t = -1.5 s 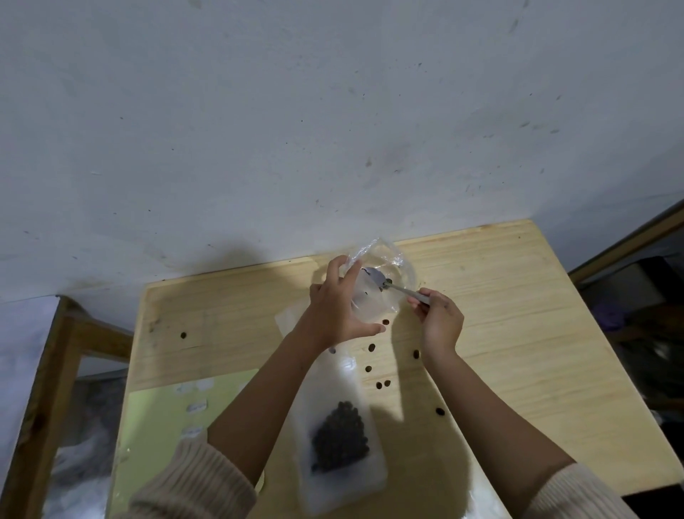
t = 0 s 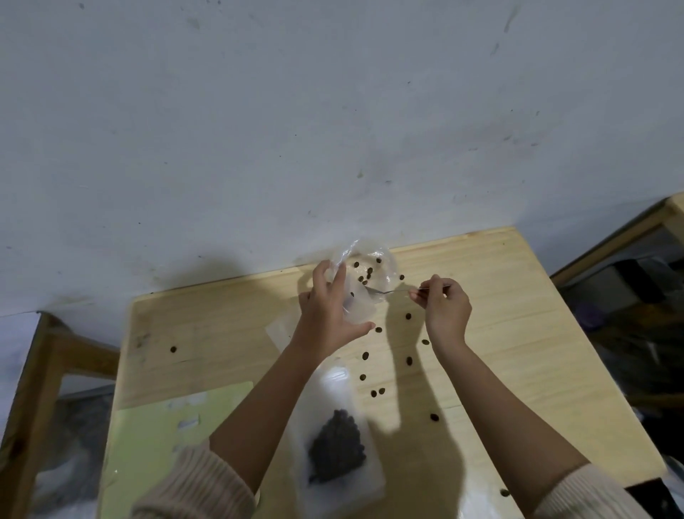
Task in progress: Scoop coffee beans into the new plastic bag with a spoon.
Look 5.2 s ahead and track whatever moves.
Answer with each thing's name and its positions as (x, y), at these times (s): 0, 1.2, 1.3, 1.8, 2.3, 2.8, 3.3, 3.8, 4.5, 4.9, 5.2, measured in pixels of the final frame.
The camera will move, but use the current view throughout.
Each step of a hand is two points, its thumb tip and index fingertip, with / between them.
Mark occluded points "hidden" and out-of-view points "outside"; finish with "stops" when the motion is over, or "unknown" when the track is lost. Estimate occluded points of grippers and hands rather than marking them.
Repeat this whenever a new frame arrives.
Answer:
metal spoon: (400, 287) (385, 274) (382, 273) (390, 271) (400, 266) (389, 259) (385, 256) (383, 259) (401, 282) (402, 292) (399, 281)
crumpled clear plastic bag: (367, 265) (365, 264) (364, 264) (352, 259) (352, 257) (361, 260) (363, 260) (363, 262) (379, 274) (377, 278) (373, 270)
left hand: (375, 329)/(344, 263) (369, 324)/(344, 266) (368, 327)/(344, 269) (367, 318)/(331, 260) (369, 314)/(334, 257) (368, 314)/(335, 260) (364, 315)/(339, 257) (367, 319)/(341, 260) (378, 330)/(353, 267) (377, 330)/(352, 267) (377, 317)/(344, 261)
right hand: (437, 277)/(425, 287) (423, 276)/(413, 278) (418, 273)/(408, 274) (437, 269)/(424, 273) (441, 255)/(426, 261) (400, 266)/(389, 261) (412, 263)/(399, 261) (410, 264)/(397, 264) (432, 293)/(416, 288) (441, 301)/(422, 299) (433, 286)/(417, 284)

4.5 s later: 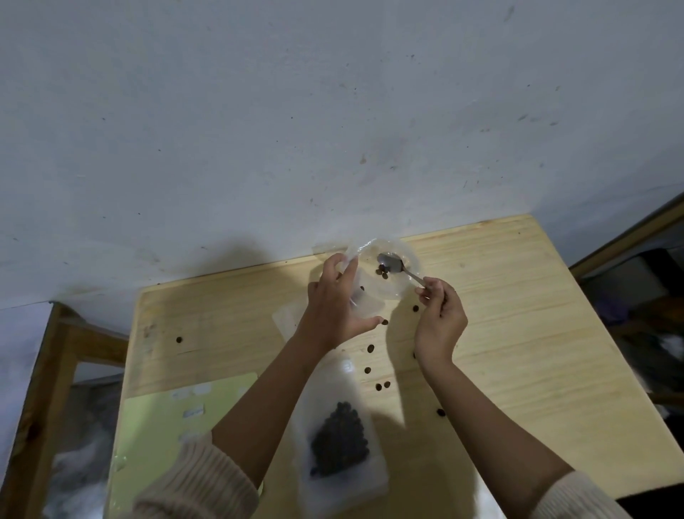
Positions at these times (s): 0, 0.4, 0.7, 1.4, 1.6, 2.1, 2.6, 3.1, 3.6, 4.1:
metal spoon: (407, 273) (409, 283) (404, 272) (402, 280) (412, 268) (410, 260) (434, 275) (406, 268) (384, 275) (385, 282)
crumpled clear plastic bag: (384, 265) (381, 269) (376, 261) (374, 258) (371, 256) (365, 251) (346, 258) (340, 261) stops
zip pouch of coffee beans: (296, 318) (296, 320) (297, 322) (294, 324) (296, 323) (295, 321) (274, 328) (263, 336) stops
left hand: (382, 323)/(358, 257) (382, 323)/(356, 258) (382, 309)/(348, 251) (380, 312)/(344, 253) (380, 310)/(344, 252) (379, 308)/(339, 250) (356, 304)/(313, 254) (347, 312)/(305, 259) (347, 320)/(304, 265) (346, 321)/(301, 262)
right hand: (440, 285)/(423, 279) (449, 293)/(430, 291) (440, 277)/(424, 275) (450, 287)/(432, 287) (467, 272)/(447, 275) (470, 252)/(449, 261) (492, 283)/(472, 286) (427, 288)/(420, 280) (386, 306)/(380, 297) (390, 299)/(385, 292)

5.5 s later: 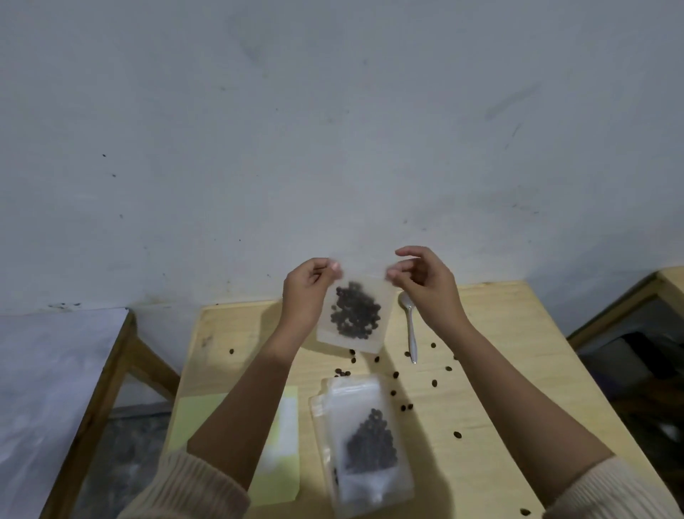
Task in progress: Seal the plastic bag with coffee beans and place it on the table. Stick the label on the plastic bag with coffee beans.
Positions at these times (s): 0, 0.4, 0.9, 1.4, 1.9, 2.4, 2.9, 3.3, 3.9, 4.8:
zip pouch of coffee beans: (355, 309) (339, 310) (348, 299) (324, 290) (206, 365) (148, 446) (133, 455) (142, 442) (148, 422) (133, 418)
small white label: hidden hidden hidden hidden hidden hidden (242, 399) (241, 373) (191, 362) (166, 361)
left hand: (338, 265)/(341, 267) (318, 256)/(323, 264) (341, 264)/(346, 267) (307, 250)/(310, 258) (196, 301)/(209, 307) (146, 395)/(153, 379) (126, 411)/(129, 393) (136, 399)/(139, 378) (147, 368)/(146, 340) (132, 364)/(132, 336)
right hand: (393, 275)/(395, 259) (372, 267)/(372, 269) (355, 267)/(357, 273) (341, 253)/(347, 259) (242, 311)/(247, 321) (233, 395)/(228, 399) (240, 417)/(235, 416) (222, 382)/(216, 382) (172, 366)/(174, 367) (145, 365)/(180, 345)

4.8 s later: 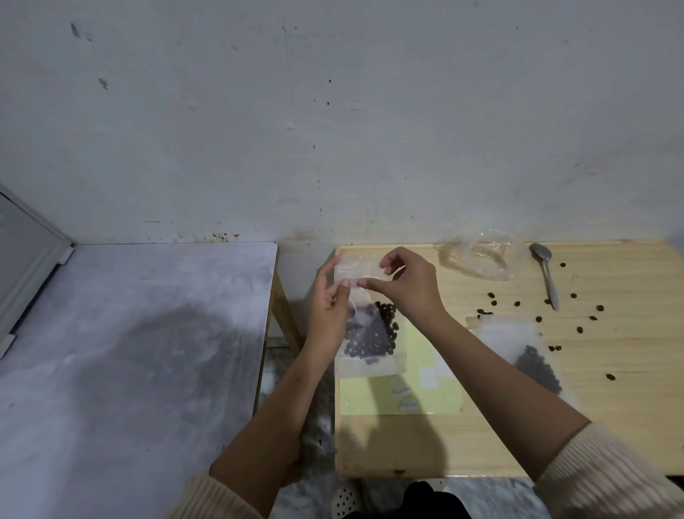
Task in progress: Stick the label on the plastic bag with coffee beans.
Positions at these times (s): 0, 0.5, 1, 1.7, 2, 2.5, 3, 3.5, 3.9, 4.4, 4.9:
zip pouch of coffee beans: (370, 320) (378, 306) (407, 291) (415, 266) (423, 264) stops
zip pouch of coffee beans: (529, 363) (529, 363) (529, 363) (529, 363) (529, 363) (518, 369) (516, 357) (438, 316) (339, 336) (322, 339) (366, 311)
small white label: (356, 282) (369, 275) (404, 268) (408, 255) (413, 252) (411, 252) (411, 252) (411, 252) (411, 252) (411, 252) hidden
small white label: (397, 354) (397, 354) (397, 354) (397, 354) (397, 354) (397, 354) (397, 354) (397, 354) (397, 354) (393, 354) (383, 271)
left hand: (347, 278)/(341, 255) (364, 271)/(363, 267) (396, 261)/(397, 254) (398, 260)/(385, 249) (405, 263)/(398, 250) (496, 356)/(472, 330) (515, 360)/(484, 330) (436, 309)/(417, 281) (333, 338)/(322, 305) (308, 339)/(302, 311) (353, 312)/(349, 273)
right hand: (357, 280)/(381, 266) (372, 270)/(380, 265) (416, 265)/(415, 259) (432, 271)/(430, 261) (429, 282)/(428, 266) (545, 361)/(557, 348) (546, 381)/(557, 363) (470, 326)/(476, 307) (413, 349)/(398, 335) (397, 353)/(392, 357) (382, 273)/(379, 269)

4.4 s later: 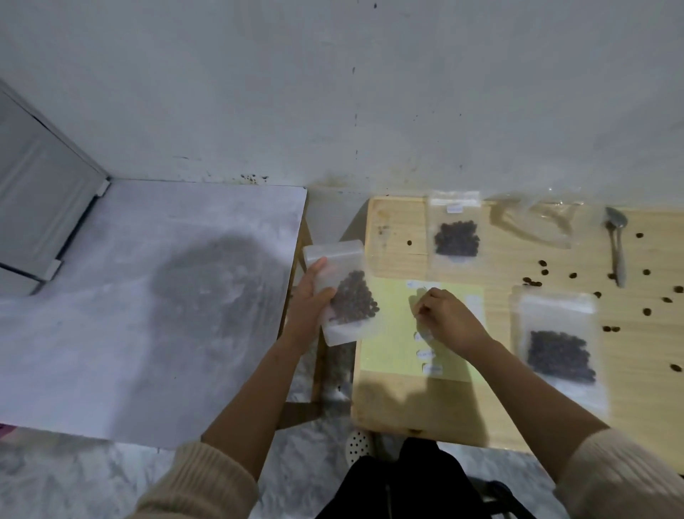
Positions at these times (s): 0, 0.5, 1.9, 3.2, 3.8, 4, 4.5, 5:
zip pouch of coffee beans: (346, 293) (396, 267) (427, 257) (468, 225) stops
zip pouch of coffee beans: (560, 352) (560, 352) (560, 352) (560, 352) (560, 352) (569, 347) (564, 339) (464, 284)
small white label: (421, 316) (421, 224) (417, 224) (462, 206) (457, 208) stops
left hand: (332, 292)/(328, 262) (382, 267)/(382, 223) (419, 239)/(425, 204) (443, 222)/(438, 203) (508, 251)/(511, 239) (530, 308)/(523, 287) (534, 315)/(520, 295) (444, 266)/(439, 231)
right hand: (425, 316)/(420, 319) (420, 225)/(417, 220) (421, 217)/(466, 188) (488, 234)/(480, 222) (560, 272)/(558, 258) (592, 334)/(599, 317) (590, 352)/(595, 329) (495, 276)/(495, 260)

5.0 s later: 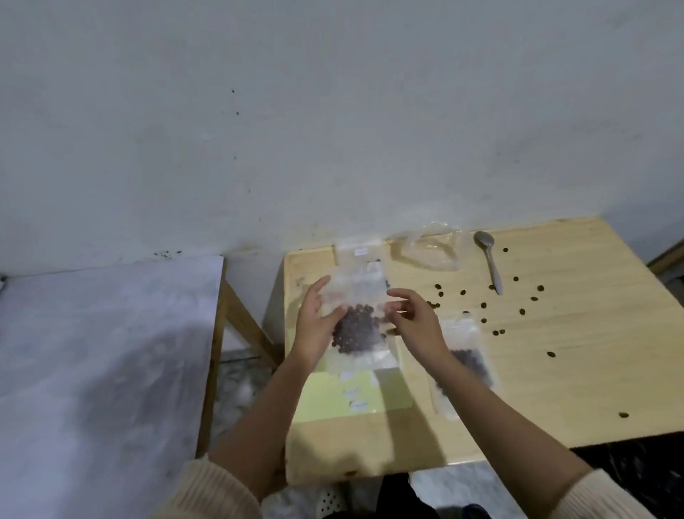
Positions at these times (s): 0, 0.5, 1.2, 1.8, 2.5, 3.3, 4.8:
zip pouch of coffee beans: (358, 321) (271, 360) (296, 353) (316, 331) (312, 329) (354, 281) (365, 273)
small white label: (347, 376) (345, 377) (308, 311) (308, 293) (306, 300) (351, 252) (359, 249)
left hand: (347, 307)/(336, 277) (261, 349)/(247, 330) (291, 341)/(285, 304) (316, 311)/(309, 272) (306, 292)/(304, 279) (336, 251)/(329, 232) (451, 374)/(434, 343)
right hand: (388, 308)/(386, 294) (346, 379)/(337, 369) (309, 312)/(303, 314) (313, 289)/(318, 285) (304, 297)/(332, 277) (384, 277)/(382, 257) (486, 379)/(484, 379)

